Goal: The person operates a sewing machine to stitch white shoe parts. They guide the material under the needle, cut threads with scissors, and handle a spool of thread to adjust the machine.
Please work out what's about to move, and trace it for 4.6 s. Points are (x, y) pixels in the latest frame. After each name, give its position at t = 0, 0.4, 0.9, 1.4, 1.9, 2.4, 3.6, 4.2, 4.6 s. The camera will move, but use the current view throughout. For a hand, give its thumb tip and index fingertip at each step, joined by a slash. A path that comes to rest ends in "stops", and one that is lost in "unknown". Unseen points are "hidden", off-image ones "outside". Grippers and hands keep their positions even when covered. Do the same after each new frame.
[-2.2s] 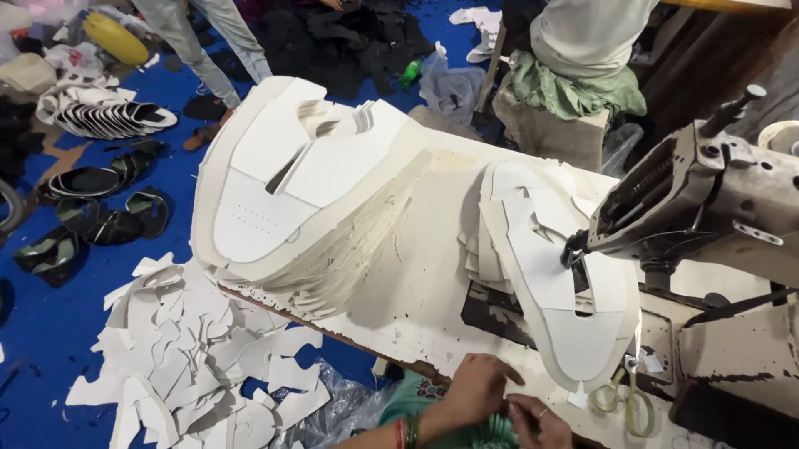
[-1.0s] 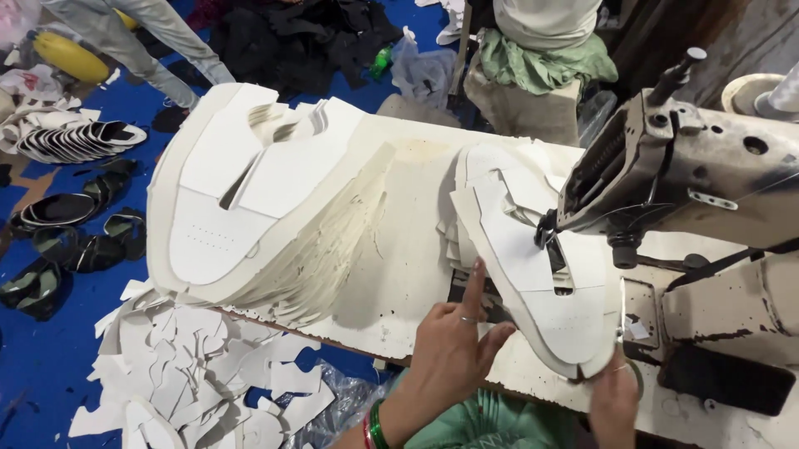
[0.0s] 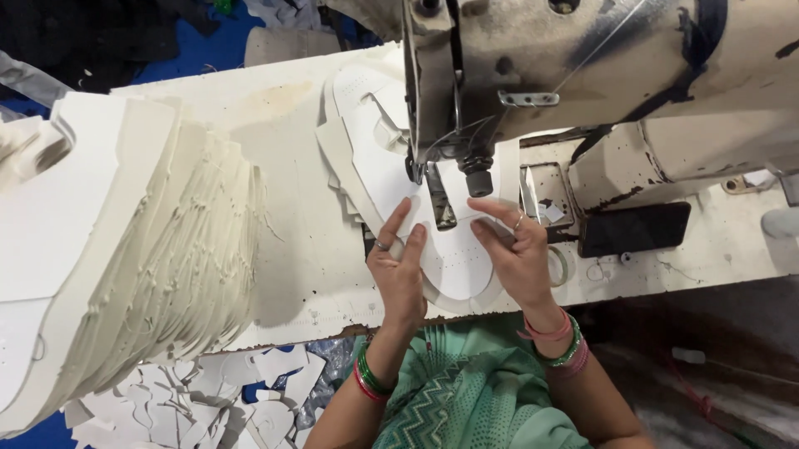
white shoe upper: (431, 200) (431, 196) (429, 199) (431, 194) (429, 183) (433, 171) (453, 210) stops
left hand: (421, 226)/(410, 202) (422, 224)/(408, 199) (418, 219)/(405, 194) (419, 207)/(404, 180) (417, 193)/(403, 167) (413, 181)/(405, 154) (314, 156)/(296, 131) (454, 225)/(411, 190) (456, 223)/(406, 186)
right hand: (473, 226)/(471, 205) (473, 225)/(473, 204) (472, 225)/(476, 203) (469, 215)/(475, 189) (470, 205)/(474, 186) (473, 205)/(475, 172) (486, 217)/(493, 205) (468, 205)/(444, 191) (475, 204)/(442, 192)

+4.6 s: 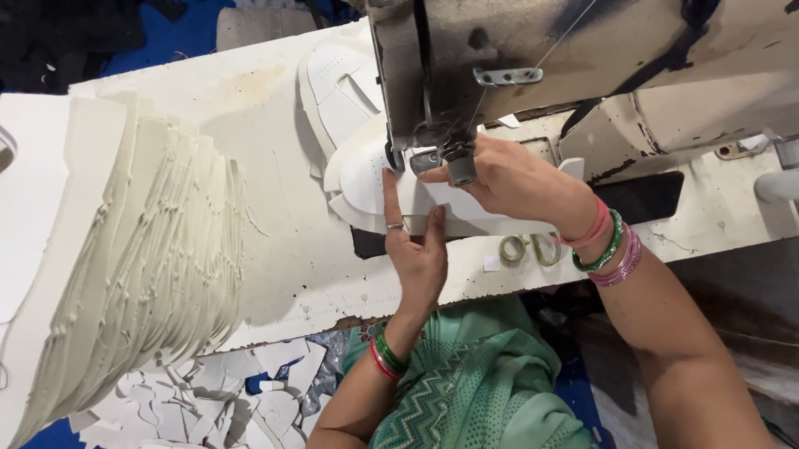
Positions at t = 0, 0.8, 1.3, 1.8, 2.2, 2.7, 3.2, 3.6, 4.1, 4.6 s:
white shoe upper: (437, 193) (436, 198) (423, 218) (415, 212) (413, 204) (406, 202) (402, 190) (392, 169) (383, 165) (370, 182)
left hand: (439, 206)/(385, 170) (417, 203)/(377, 141) (385, 194)/(391, 133) (406, 223)/(394, 188) (401, 221)/(393, 180) (397, 215)/(388, 169) (396, 212)/(386, 158) (394, 195)/(381, 139) (389, 181)/(372, 124) (356, 165)/(298, 104)
right hand: (458, 186)/(422, 175) (449, 189)/(418, 167) (420, 211)/(409, 173) (435, 217)/(428, 184) (432, 231)/(428, 195) (423, 227)/(431, 177) (420, 215)/(437, 164) (420, 200)/(438, 206) (437, 218)/(445, 209) (443, 280)/(435, 268)

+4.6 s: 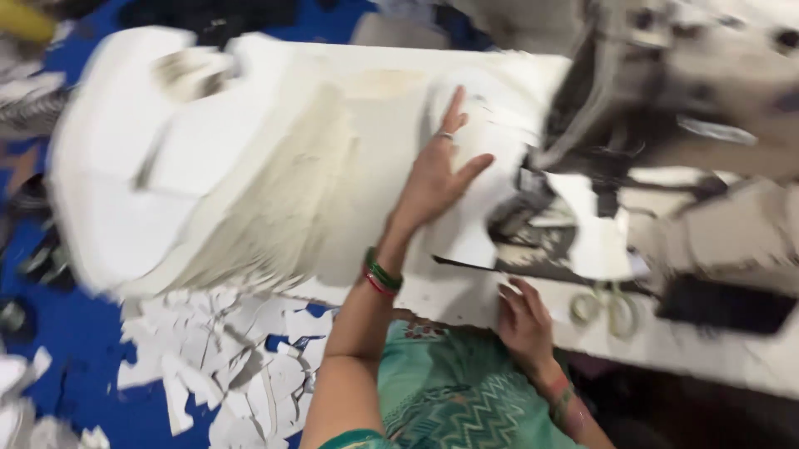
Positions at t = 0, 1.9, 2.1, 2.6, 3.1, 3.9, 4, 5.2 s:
white shoe upper: hidden (673, 329) (673, 331) (524, 246) (526, 226) (533, 225) (533, 226) (490, 200)
left hand: (490, 163)/(463, 92) (554, 376)/(566, 351) (566, 347)/(573, 331) (494, 238)/(479, 222) (500, 219)/(478, 193) (508, 215)/(484, 187) (508, 215)/(484, 187) (437, 112)/(447, 108)

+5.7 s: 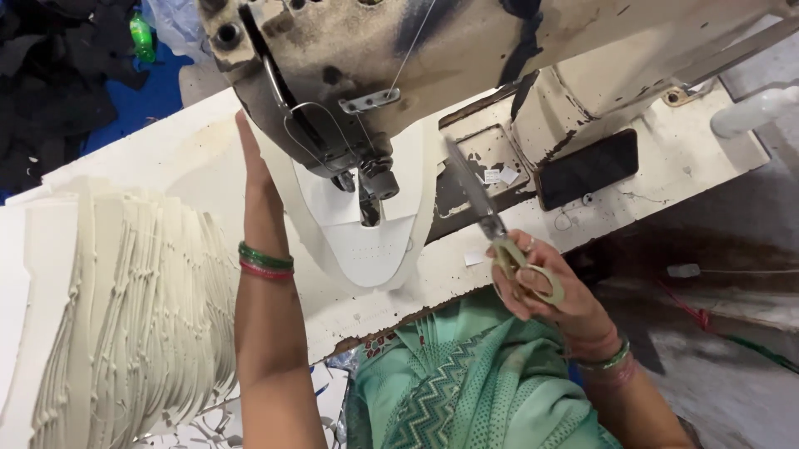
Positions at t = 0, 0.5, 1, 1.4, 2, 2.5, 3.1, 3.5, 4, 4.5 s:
white shoe upper: (362, 200) (363, 197) (367, 200) (364, 205) (364, 199) (366, 200) (363, 192) (357, 185) (357, 191) (395, 205)
scissors with brass handles: (494, 227) (429, 220) (432, 225) (520, 208) (467, 212) stops
left hand: (247, 110)/(272, 99) (279, 83)/(303, 81) (299, 96)/(310, 102) (269, 220)/(239, 201) (355, 227)/(344, 205) (356, 227)/(341, 206) (348, 212)/(333, 192) (343, 202)/(328, 184) (331, 192)/(320, 172) (337, 163)/(348, 162)
right hand: (519, 274)/(490, 258) (451, 237)/(449, 247) (447, 261)/(446, 242) (521, 238)/(534, 217) (422, 205)/(409, 195) (400, 220)/(401, 197) (392, 207)/(395, 194) (392, 201)/(388, 186) (401, 200)/(391, 179) (388, 276)/(391, 216)

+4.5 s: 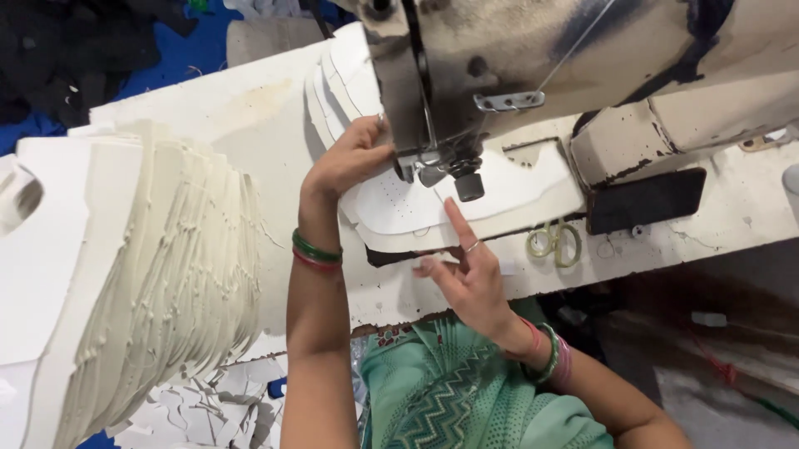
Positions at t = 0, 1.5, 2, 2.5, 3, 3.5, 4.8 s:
white shoe upper: (449, 193) (439, 207) (439, 217) (424, 217) (424, 230) (419, 219) (405, 193)
left hand: (397, 141)/(406, 142) (420, 215)/(379, 163) (407, 203)/(386, 134) (401, 200)/(383, 131) (402, 209)/(393, 185) (403, 201)/(396, 176) (391, 165)/(380, 142)
right hand: (432, 263)/(446, 204) (449, 205)/(418, 183) (436, 215)/(418, 181) (432, 223)/(427, 185) (443, 237)/(430, 209) (436, 244)/(431, 211) (429, 206)/(453, 209)

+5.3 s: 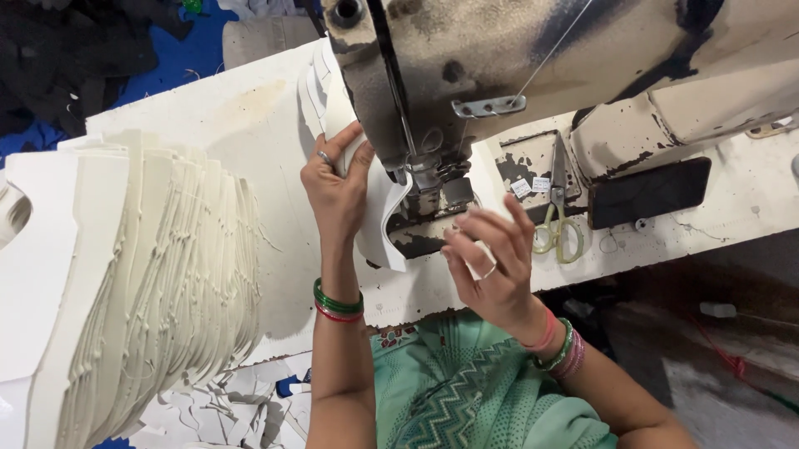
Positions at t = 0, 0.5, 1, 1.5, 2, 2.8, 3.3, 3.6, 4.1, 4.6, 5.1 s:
white shoe upper: (387, 181) (356, 172) stops
white shoe upper: (44, 281) (44, 281) (3, 310) (70, 375) (471, 293) (564, 241) (429, 221) (422, 207) (426, 214) (424, 213) (421, 202)
left hand: (370, 144)/(360, 125) (238, 223)/(197, 196) outside outside (385, 349)/(381, 330) (498, 285)/(498, 263) (401, 234)/(388, 223) (389, 207)/(373, 192) (394, 207)/(377, 194) (392, 205)/(378, 196) (391, 191)/(373, 184)
right hand: (446, 245)/(449, 232) (483, 260)/(496, 223) (425, 369)/(418, 360) (392, 361)/(359, 339) (489, 332)/(488, 305) (551, 280)/(563, 255) (478, 247)/(499, 203) (466, 220)/(479, 186) (464, 223)/(478, 184) (457, 224)/(473, 182) (459, 214)/(480, 169)

